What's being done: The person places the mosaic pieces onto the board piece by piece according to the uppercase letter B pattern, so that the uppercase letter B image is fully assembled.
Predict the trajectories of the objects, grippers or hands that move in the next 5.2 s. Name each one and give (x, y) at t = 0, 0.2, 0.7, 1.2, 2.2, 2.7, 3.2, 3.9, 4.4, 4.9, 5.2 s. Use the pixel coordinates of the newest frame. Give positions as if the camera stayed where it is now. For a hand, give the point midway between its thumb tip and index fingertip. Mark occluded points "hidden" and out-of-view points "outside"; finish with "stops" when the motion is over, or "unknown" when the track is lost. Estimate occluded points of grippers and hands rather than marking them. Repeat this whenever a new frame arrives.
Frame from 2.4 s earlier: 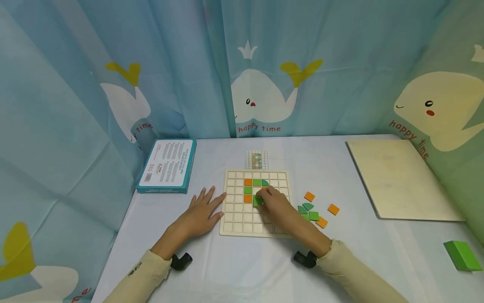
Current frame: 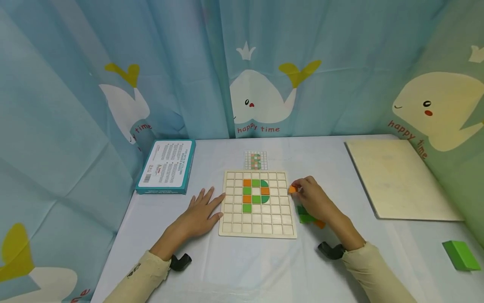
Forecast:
orange square tile: (292, 190) (280, 194) (257, 208) stops
teal quarter-circle tile: (301, 210) (301, 210) (301, 210) (301, 210) (301, 209) (302, 201) (301, 198) (272, 205) (267, 207) stops
right hand: (302, 190) (290, 194) (268, 210) (266, 211) (309, 209) (309, 201) (309, 198) (281, 206) (275, 211) (274, 213) (287, 207)

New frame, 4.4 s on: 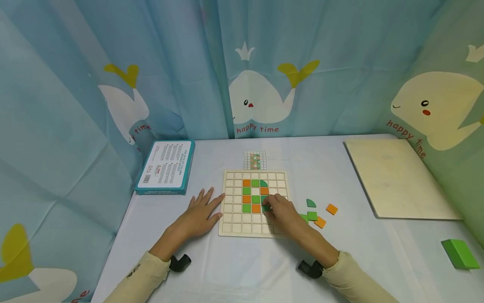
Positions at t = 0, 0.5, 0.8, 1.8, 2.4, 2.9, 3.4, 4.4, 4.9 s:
orange square tile: (332, 209) (332, 209) (332, 209) (331, 207) (326, 203) (268, 206) (247, 217) stops
right hand: (274, 211) (274, 213) (286, 207) (341, 208) (336, 204) (280, 206) (257, 220) (289, 211) (318, 216)

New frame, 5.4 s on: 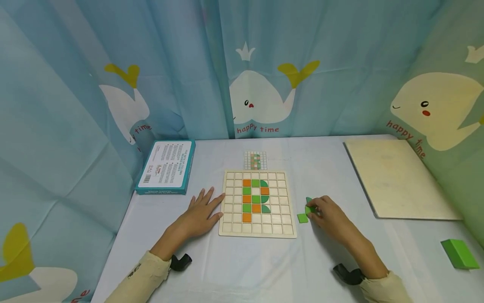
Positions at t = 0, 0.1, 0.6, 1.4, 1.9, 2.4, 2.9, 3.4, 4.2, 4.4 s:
light green square tile: (309, 210) (308, 209) (295, 206) (266, 218) stops
light green square tile: (302, 218) (302, 218) (302, 218) (302, 218) (302, 218) (302, 218) (299, 215) (294, 207) (249, 226) (246, 227)
right hand: (318, 213) (317, 212) (304, 207) (277, 221) (286, 215) (310, 220) (308, 216) (304, 209) (259, 231) (258, 231)

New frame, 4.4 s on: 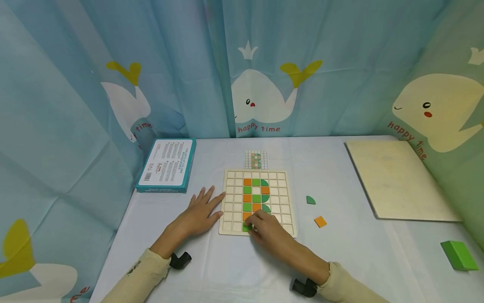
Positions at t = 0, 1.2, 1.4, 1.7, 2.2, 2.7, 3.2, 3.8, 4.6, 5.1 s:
orange square tile: (320, 221) (321, 222) (316, 220) (314, 219) (297, 214) (262, 225) (257, 227) stops
right hand: (258, 230) (327, 222) (327, 222) (324, 221) (307, 216) (272, 228) (268, 231) (310, 203) (317, 204) (314, 204)

